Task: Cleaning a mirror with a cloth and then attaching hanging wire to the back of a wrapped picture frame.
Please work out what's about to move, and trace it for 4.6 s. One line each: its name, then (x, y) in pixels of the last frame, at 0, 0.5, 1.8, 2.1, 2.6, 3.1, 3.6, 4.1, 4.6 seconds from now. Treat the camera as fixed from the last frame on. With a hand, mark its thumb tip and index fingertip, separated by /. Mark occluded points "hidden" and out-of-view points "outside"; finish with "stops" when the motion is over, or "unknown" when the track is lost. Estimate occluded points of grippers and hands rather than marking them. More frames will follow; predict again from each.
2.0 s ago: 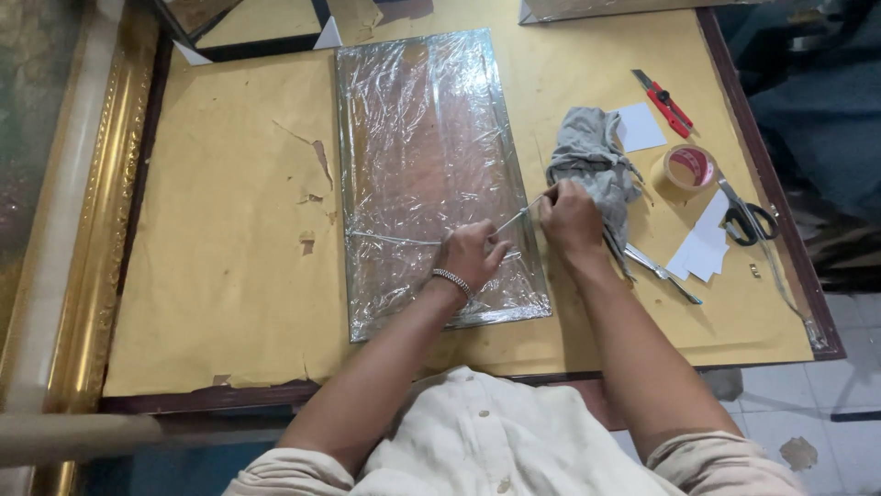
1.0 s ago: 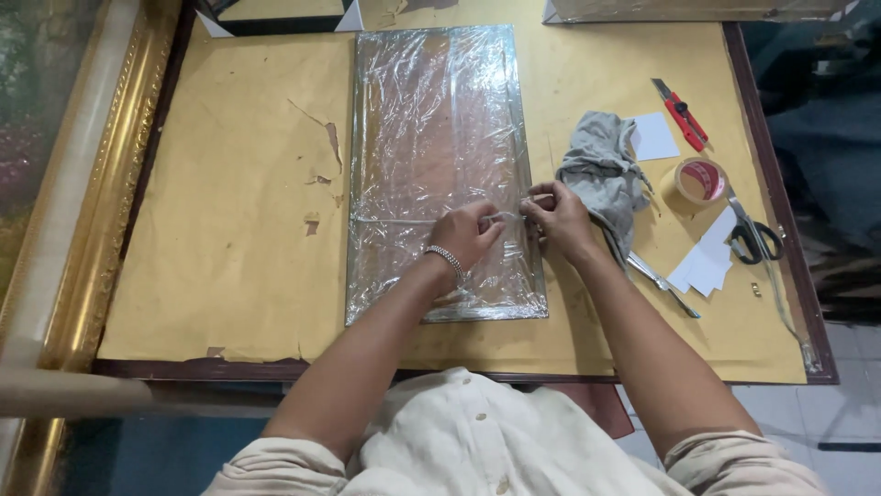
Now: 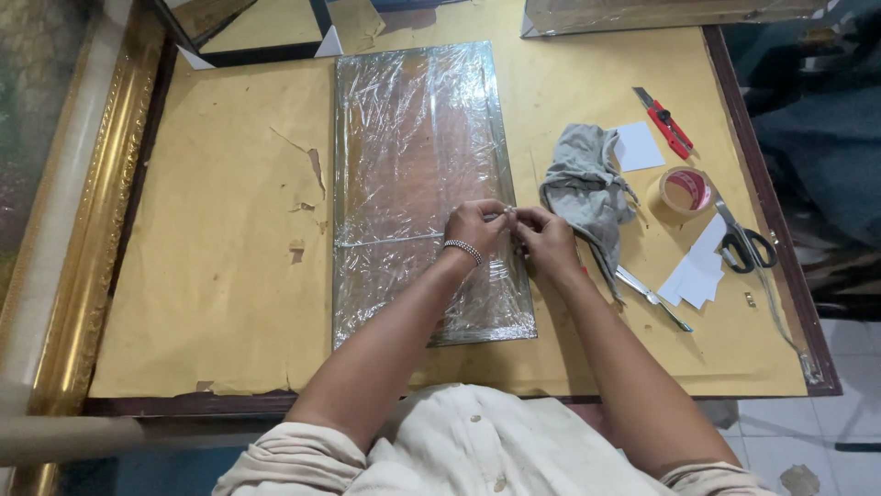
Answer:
white hanging cord: (434, 236) (421, 224) (434, 258) stops
thin grey wire loop: (775, 313) (775, 313) (775, 313) (775, 313) (775, 313) (775, 313) (772, 300) (624, 259) (418, 221)
left hand: (512, 219)/(511, 212) (485, 217)/(493, 203) (504, 224)/(492, 217) (506, 225)/(500, 217) (510, 259)/(495, 266) (490, 252)/(492, 238) (548, 283)/(558, 263) (608, 244)/(616, 263) (391, 190)/(395, 187)
right hand: (512, 223)/(511, 213) (503, 231)/(498, 223) (507, 231)/(509, 223) (506, 232)/(516, 235) (518, 219)/(531, 217) (565, 239)/(575, 234) (779, 321)/(788, 323) (647, 246)/(643, 246) (484, 250)/(483, 246)

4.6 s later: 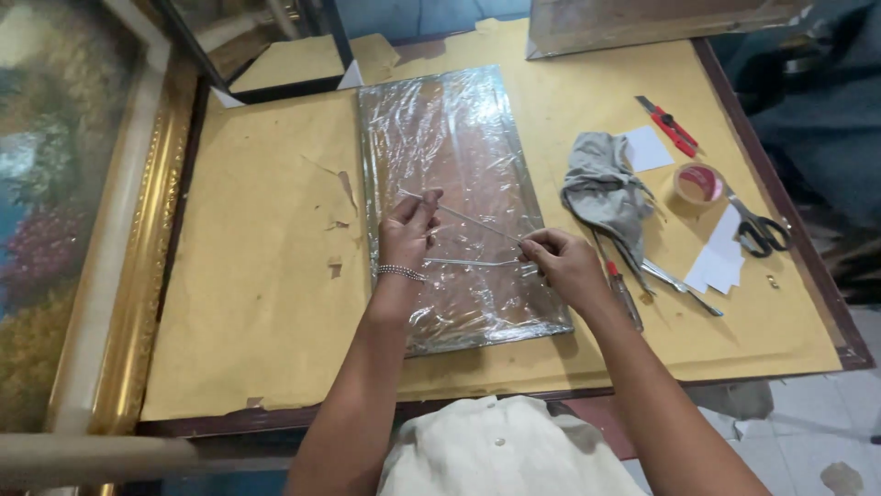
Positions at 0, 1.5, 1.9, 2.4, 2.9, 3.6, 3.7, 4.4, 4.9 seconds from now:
white hanging cord: (468, 262) (459, 248) (430, 237) (419, 246) stops
thin grey wire loop: (468, 220) (445, 255) (429, 226) (423, 228) (438, 222) (429, 233) (428, 232) (435, 226) (448, 196)
left hand: (438, 195)/(439, 193) (456, 240)/(454, 236) (449, 203)/(445, 193) (454, 202)/(453, 182) (450, 215)/(465, 196) (454, 215)/(462, 190) (455, 212)/(461, 188) (456, 216)/(463, 198) (408, 212)/(415, 221)
right hand: (526, 247)/(523, 244) (452, 254)/(452, 251) (463, 250)/(464, 246) (452, 223)/(449, 212) (465, 218)/(466, 210) (456, 227)/(469, 209) (455, 226)/(467, 208) (488, 184)/(503, 167) (528, 176)/(540, 157)

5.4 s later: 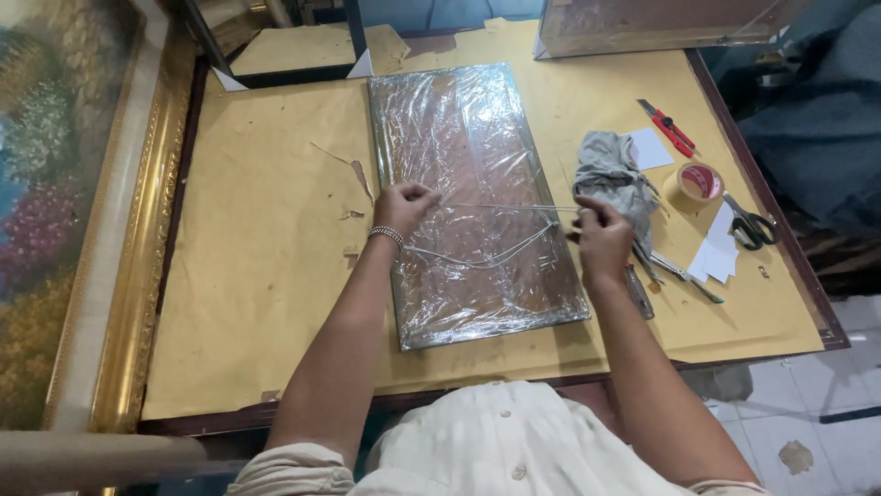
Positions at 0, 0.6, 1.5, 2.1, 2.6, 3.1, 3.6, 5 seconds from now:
white hanging cord: (482, 265) (489, 254) (484, 209) (485, 231) stops
thin grey wire loop: (504, 207) (523, 231) (509, 216) (494, 216) (489, 208) (491, 202) (500, 199) (504, 275)
left hand: (444, 207)/(439, 206) (477, 258)/(480, 252) (480, 216)/(479, 215) (481, 199)/(481, 194) (489, 192)/(493, 167) (489, 191)/(491, 158) (495, 192)/(499, 151) (480, 288)/(480, 273)
right hand: (580, 212)/(578, 200) (567, 228)/(557, 222) (545, 224)/(538, 211) (526, 220)/(522, 207) (506, 202)/(514, 186) (487, 204)/(503, 179) (495, 195)/(502, 184) (505, 303)/(514, 306)

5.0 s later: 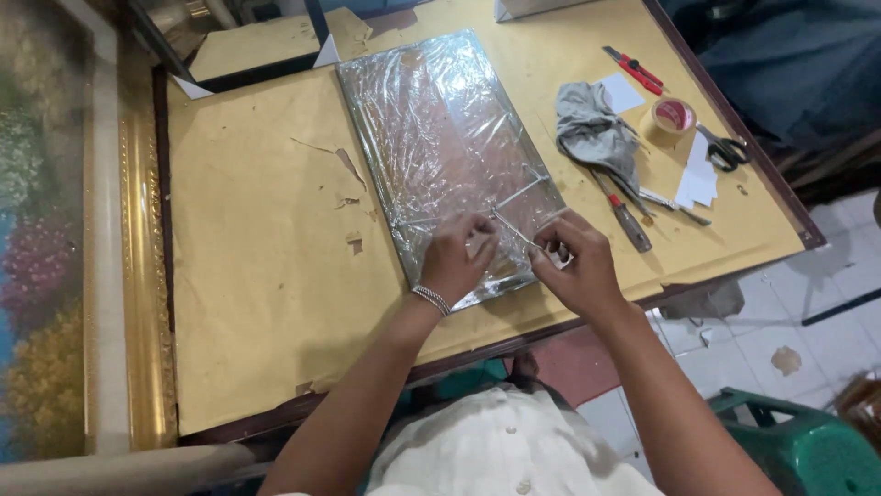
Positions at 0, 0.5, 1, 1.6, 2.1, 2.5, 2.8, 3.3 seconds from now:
white hanging cord: (493, 209) (493, 209) (493, 209) (494, 220) (504, 251) stops
thin grey wire loop: (515, 231) (520, 288) (538, 311) (516, 291) (533, 313) (529, 312) (536, 317) (536, 317)
plastic-wrapped picture frame: (447, 163) (447, 163) (447, 163) (447, 163) (447, 163) (447, 163) (447, 163) (462, 174)
left hand: (498, 245)/(496, 230) (516, 329)/(506, 278) (518, 321)/(510, 277) (497, 238)/(512, 238) (531, 351)/(513, 308) (529, 361)/(513, 309) (494, 335)/(475, 306) (453, 306)/(423, 301)
right hand: (529, 251)/(538, 251) (548, 342)/(558, 350) (591, 390)/(578, 367) (576, 382)/(573, 378) (582, 420)/(570, 377) (575, 409)/(557, 374) (605, 363)/(607, 327) (583, 266)/(593, 246)

